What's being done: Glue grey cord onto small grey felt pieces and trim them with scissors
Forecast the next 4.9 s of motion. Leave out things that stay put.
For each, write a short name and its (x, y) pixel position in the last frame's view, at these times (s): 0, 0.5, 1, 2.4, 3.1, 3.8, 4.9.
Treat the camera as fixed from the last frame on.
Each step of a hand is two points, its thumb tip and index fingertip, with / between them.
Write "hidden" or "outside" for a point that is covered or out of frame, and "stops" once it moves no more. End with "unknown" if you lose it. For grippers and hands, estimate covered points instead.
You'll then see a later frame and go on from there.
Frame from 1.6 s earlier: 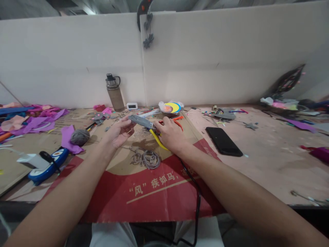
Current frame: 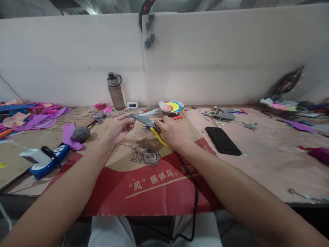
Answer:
left hand: (135, 120)/(134, 115) (132, 120)/(131, 114) (132, 121)/(130, 114) (130, 122)/(129, 115) (132, 122)/(131, 116) (133, 122)/(131, 117) (128, 119)/(126, 119)

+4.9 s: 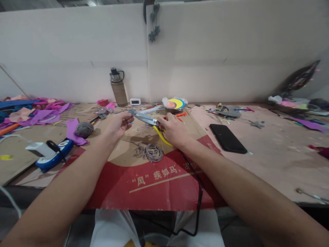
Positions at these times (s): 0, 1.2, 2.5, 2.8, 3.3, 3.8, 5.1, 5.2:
scissors with yellow and red handles: (155, 123) (154, 121) (155, 121) (155, 122) (155, 121) (155, 121) (156, 118) (157, 115)

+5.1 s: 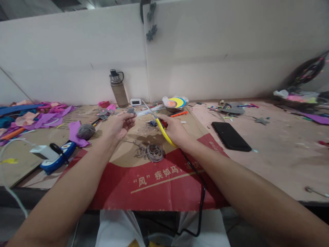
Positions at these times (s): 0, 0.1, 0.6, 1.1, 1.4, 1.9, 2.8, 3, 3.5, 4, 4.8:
scissors with yellow and red handles: (156, 118) (157, 115) (166, 104) (164, 107) (167, 109) (166, 112) (168, 113) (164, 110) stops
small grey felt piece: (131, 111) (133, 113) (144, 117) (149, 120) (150, 120) (147, 117) (148, 119) (144, 117) (140, 115) (151, 122) (151, 121)
left hand: (133, 115)/(133, 114) (136, 116)/(135, 116) (144, 119)/(144, 117) (146, 119)/(149, 119) (150, 123)/(153, 120) (149, 122)/(147, 119) (146, 117)/(144, 121) (142, 116)/(141, 119) (142, 116)/(138, 119) (150, 121)/(147, 125) (149, 122)/(148, 124)
right hand: (158, 127)/(155, 122) (156, 126)/(156, 121) (153, 115)/(159, 107) (152, 117)/(156, 111) (154, 117)/(159, 112) (154, 116)/(156, 114) (155, 117)/(160, 114) (153, 121)/(158, 112) (153, 122)/(157, 116) (154, 119)/(159, 113) (154, 121)/(158, 108)

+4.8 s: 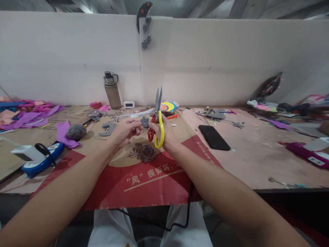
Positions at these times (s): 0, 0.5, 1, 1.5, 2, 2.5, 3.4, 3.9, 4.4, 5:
scissors with yellow and red handles: (158, 113) (159, 113) (159, 113) (159, 113) (159, 114) (158, 113) (157, 113) (147, 122) (144, 125) (144, 125)
small grey felt piece: (145, 122) (145, 122) (145, 122) (146, 122) (145, 123) (143, 123) (140, 120) (123, 113) (123, 114) (124, 117)
left hand: (144, 123)/(142, 125) (144, 123)/(142, 126) (144, 123)/(141, 126) (144, 123)/(141, 127) (142, 123)/(142, 124) (141, 121)/(138, 123) (138, 120)/(135, 121) (120, 113)/(119, 113) (122, 114)/(121, 114) (123, 115)/(121, 114)
right hand: (148, 123)/(152, 111) (149, 122)/(152, 110) (149, 122)/(152, 111) (149, 122)/(152, 113) (149, 123)/(152, 113) (147, 122)/(152, 115) (150, 123)/(151, 115) (154, 127)/(149, 119) (150, 129)/(147, 123) (150, 130)/(147, 124)

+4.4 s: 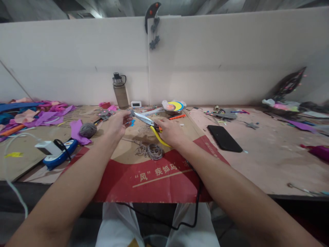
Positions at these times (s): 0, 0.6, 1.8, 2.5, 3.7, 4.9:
scissors with yellow and red handles: (152, 123) (151, 124) (150, 126) (154, 123) (150, 135) (151, 137)
small grey felt piece: (132, 113) (132, 116) (132, 114) (135, 117) (141, 116) (149, 121)
left hand: (131, 113)/(129, 112) (131, 113)/(129, 113) (131, 113)/(129, 113) (133, 116)/(133, 116) (146, 117)/(141, 117) (153, 123)/(148, 119)
right hand: (158, 128)/(154, 122) (157, 129)/(154, 123) (157, 131)/(153, 126) (157, 130)/(155, 125) (157, 140)/(153, 136) (157, 119)/(157, 123)

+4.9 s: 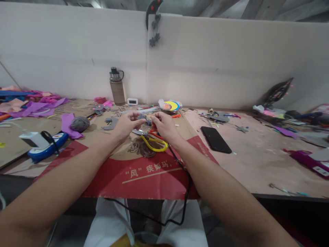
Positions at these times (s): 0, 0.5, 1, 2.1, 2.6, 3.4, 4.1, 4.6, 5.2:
scissors with yellow and red handles: (145, 134) (145, 134) (145, 134) (145, 134) (145, 134) (145, 134) (145, 134) (143, 134) (151, 112)
small grey felt piece: (143, 118) (144, 118) (144, 119) (144, 120) (146, 121) (145, 122) (140, 118) (118, 105) (120, 105)
left hand: (147, 120)/(143, 116) (148, 120)/(145, 117) (147, 122)/(144, 124) (148, 123)/(144, 126) (148, 124)/(146, 126) (148, 125)/(146, 129) (145, 120)/(141, 122) (122, 105)/(120, 105) (124, 107)/(120, 107)
right hand: (151, 116)/(151, 121) (150, 116)/(151, 120) (150, 120)/(148, 122) (151, 121)/(149, 122) (152, 123)/(151, 124) (151, 123)/(149, 124) (157, 122)/(151, 123) (155, 141)/(151, 136) (153, 125)/(150, 111)

